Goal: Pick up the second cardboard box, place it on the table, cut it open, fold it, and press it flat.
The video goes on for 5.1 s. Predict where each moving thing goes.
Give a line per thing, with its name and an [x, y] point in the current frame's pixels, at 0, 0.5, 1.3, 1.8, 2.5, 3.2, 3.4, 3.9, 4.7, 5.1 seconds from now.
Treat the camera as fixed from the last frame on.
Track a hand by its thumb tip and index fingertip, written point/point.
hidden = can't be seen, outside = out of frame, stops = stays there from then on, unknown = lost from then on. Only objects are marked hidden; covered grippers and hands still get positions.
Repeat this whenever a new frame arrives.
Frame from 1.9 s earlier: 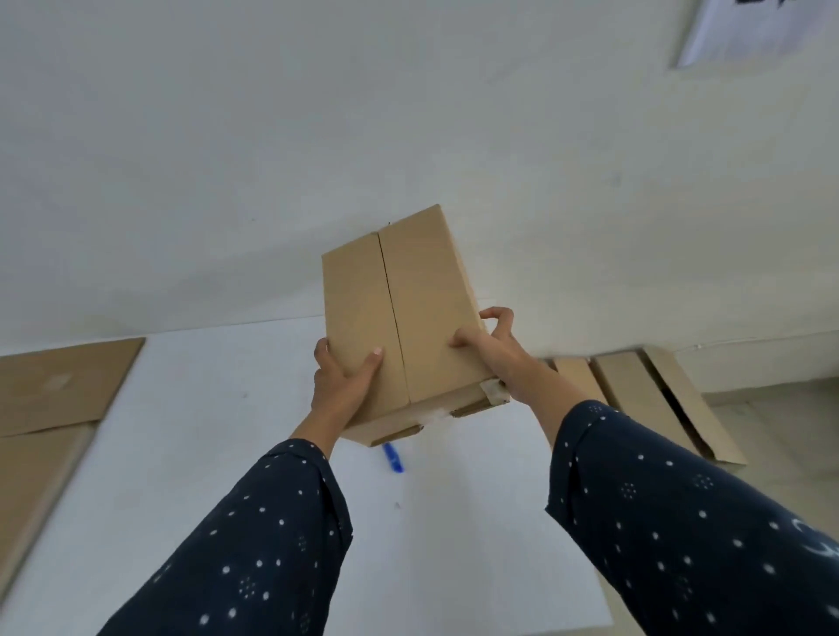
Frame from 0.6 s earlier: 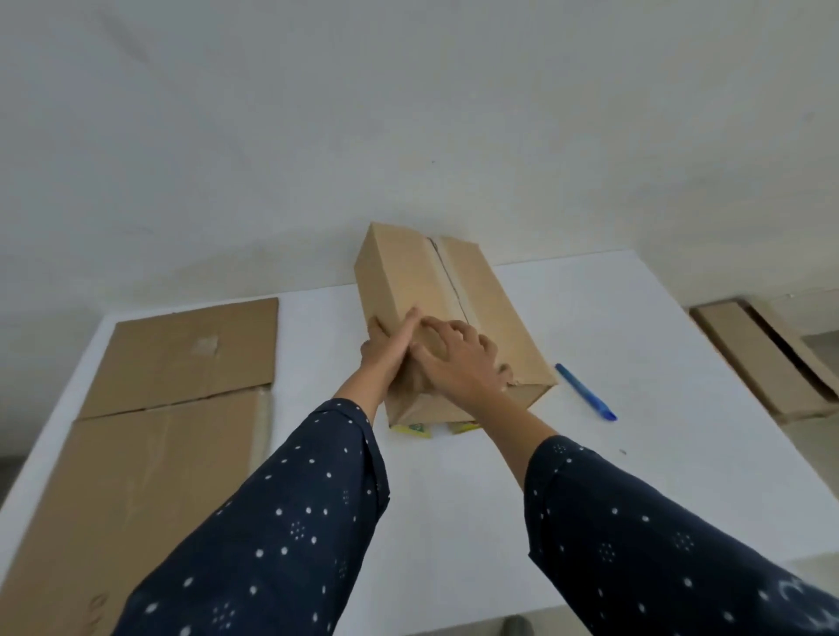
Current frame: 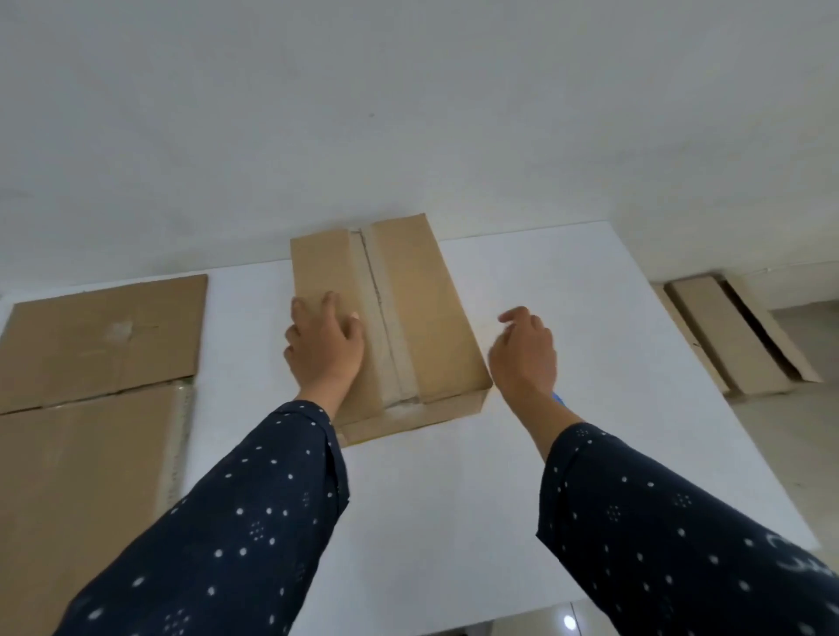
blue utility knife: [558, 399] [513, 280] [359, 235] [371, 290] [399, 381] [423, 414] [410, 420] [415, 412] [488, 410] [440, 333]
left hand: [352, 316]/[330, 295] [350, 309]/[332, 288] [346, 297]/[332, 276] [344, 300]/[331, 282] [359, 328]/[348, 298] [363, 326]/[351, 297] [365, 328]/[352, 297] [366, 331]/[350, 298] [366, 332]/[349, 300] [358, 317]/[334, 293]
right hand: [513, 337]/[505, 320] [523, 306]/[520, 294] [380, 248]/[372, 248] [386, 287]/[387, 288] [410, 372]/[412, 372] [459, 404]/[445, 410] [420, 415]/[436, 420] [424, 408]/[436, 410] [500, 406]/[514, 414] [455, 340]/[465, 353]

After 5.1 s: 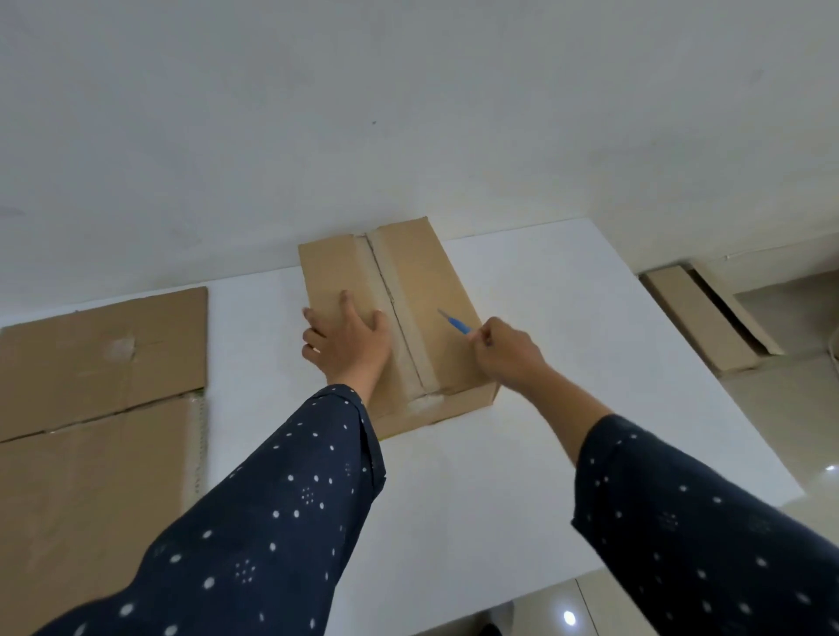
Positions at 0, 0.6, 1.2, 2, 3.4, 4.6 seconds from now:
brown cardboard box with yellow printed interior: [397, 325] [396, 333] [372, 332] [366, 336] [382, 326] [397, 336]
blue utility knife: [459, 325] [502, 262] [499, 295] [486, 283] [562, 357] [562, 357]
left hand: [374, 317]/[346, 297] [509, 322]/[455, 288] [442, 298]/[426, 288] [439, 308]/[424, 295] [403, 314]/[382, 305] [399, 331]/[334, 298]
right hand: [472, 331]/[481, 344] [509, 274]/[515, 288] [506, 308]/[498, 319] [502, 291]/[500, 293] [510, 291]/[503, 274] [415, 355]/[476, 308]

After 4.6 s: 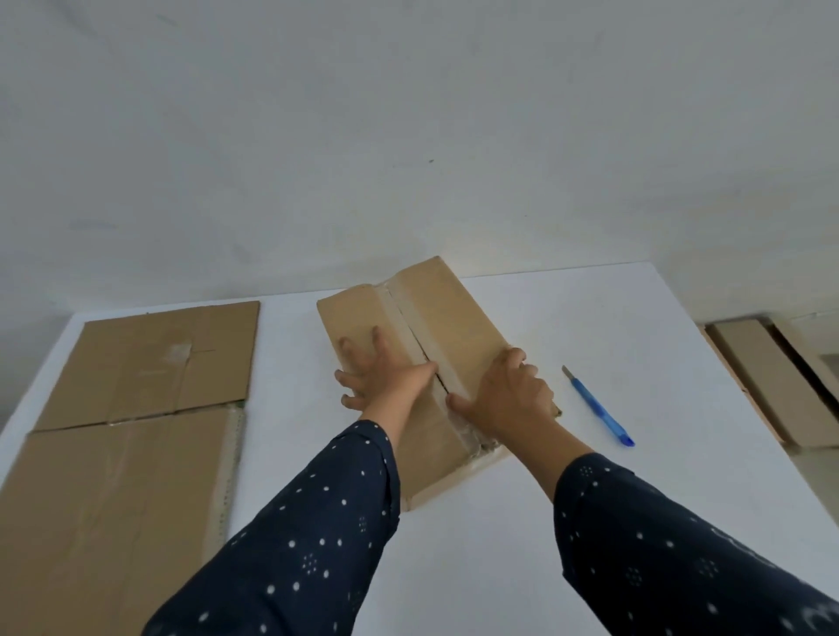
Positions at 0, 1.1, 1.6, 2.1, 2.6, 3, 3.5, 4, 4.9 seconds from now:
brown cardboard box with yellow printed interior: [433, 374] [447, 376] [448, 349] [470, 363] [433, 358] [431, 368] [438, 392] [478, 381] [445, 349]
left hand: [435, 368]/[374, 328] [374, 337]/[361, 314] [310, 275]/[321, 268] [419, 224]/[436, 238] [323, 282]/[327, 314] [381, 231]/[421, 257] [441, 288]/[420, 332] [467, 263]/[373, 238] [374, 235]/[409, 277]
right hand: [449, 396]/[518, 353] [544, 306]/[534, 308] [576, 336]/[569, 320] [396, 270]/[418, 195] [430, 267]/[444, 205] [389, 275]/[430, 204] [434, 261]/[444, 217] [510, 353]/[544, 348] [429, 237]/[441, 170]

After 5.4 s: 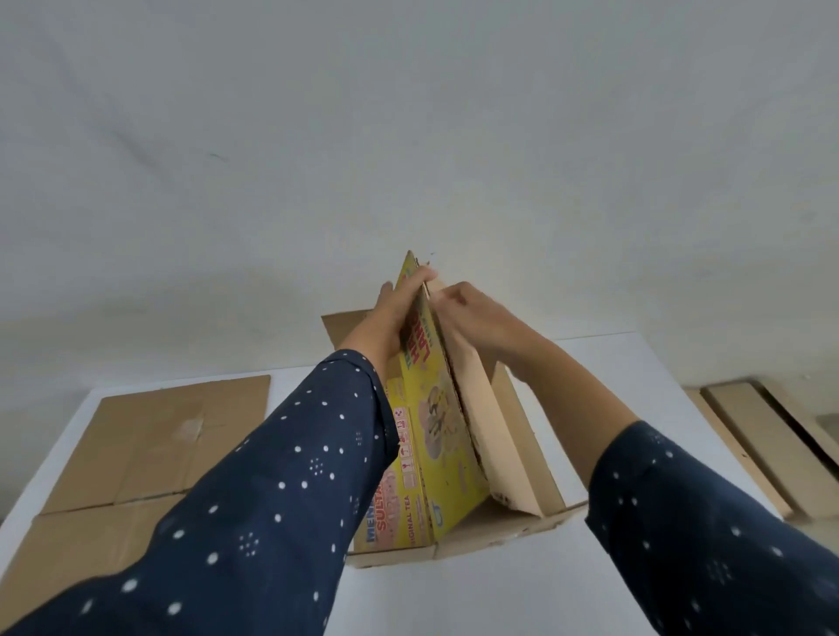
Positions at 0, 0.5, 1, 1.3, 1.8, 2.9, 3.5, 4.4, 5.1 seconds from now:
brown cardboard box with yellow printed interior: [446, 433] [449, 456] [471, 534] [462, 554] [452, 535] [455, 532] [450, 524] [402, 536] [150, 568]
left hand: [449, 270]/[415, 286] [444, 285]/[428, 312] [433, 402]/[434, 399] [420, 478]/[410, 457] [433, 447]/[411, 412] [458, 558]/[435, 514] [463, 555]/[441, 508] [287, 525]/[287, 532] outside
right hand: [441, 302]/[440, 295] [525, 322]/[494, 323] [482, 352]/[494, 371] [466, 452]/[469, 424] [458, 446]/[452, 417] [494, 555]/[494, 508] [493, 559]/[493, 510] [512, 509]/[518, 507] [197, 574]/[218, 540]

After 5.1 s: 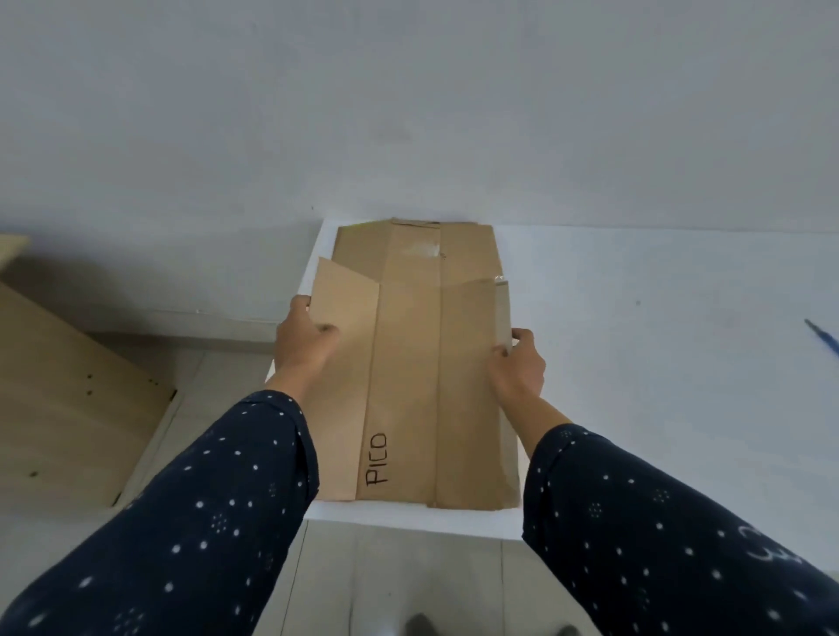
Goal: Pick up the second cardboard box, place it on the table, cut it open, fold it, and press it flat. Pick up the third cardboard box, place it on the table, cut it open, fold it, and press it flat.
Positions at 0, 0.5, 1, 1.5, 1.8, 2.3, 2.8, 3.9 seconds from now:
brown cardboard box with yellow printed interior: [409, 361] [405, 361] [454, 333] stops
left hand: [323, 332]/[318, 309] [333, 365]/[318, 336] [562, 351]/[550, 316] outside outside outside outside outside
right hand: [506, 351]/[510, 333] [495, 372]/[514, 351] [654, 376]/[648, 339] outside outside outside outside outside

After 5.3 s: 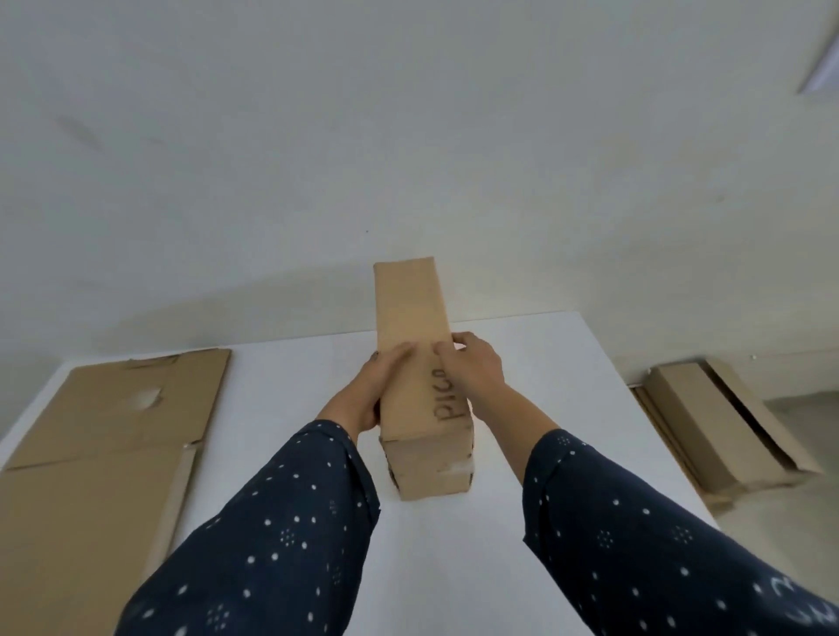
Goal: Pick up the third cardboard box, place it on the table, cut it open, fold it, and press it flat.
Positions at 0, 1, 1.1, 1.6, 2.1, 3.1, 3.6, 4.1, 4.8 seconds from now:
blue utility knife: [523, 444] [523, 444] [523, 444] [493, 399] [361, 339] [354, 345] [371, 391] [407, 471] [417, 496]
tan cardboard box with patterned tape seam: [422, 380] [378, 415] [377, 414] [379, 413] [369, 411] [371, 412] [370, 413] [376, 416] [377, 418]
left hand: [411, 335]/[412, 359] [325, 415]/[302, 403] [330, 405]/[304, 380] [349, 392]/[339, 370] [346, 386]/[334, 365] [350, 387]/[341, 369] [351, 414]/[342, 388] [356, 426]/[346, 402] [371, 443]/[350, 419]
right hand: [438, 340]/[453, 335] [406, 406]/[394, 393] [455, 394]/[445, 382] [502, 411]/[505, 407] [376, 351]/[366, 340] [369, 351]/[367, 355] [383, 394]/[381, 392] [419, 466]/[413, 470] [421, 490]/[417, 492]

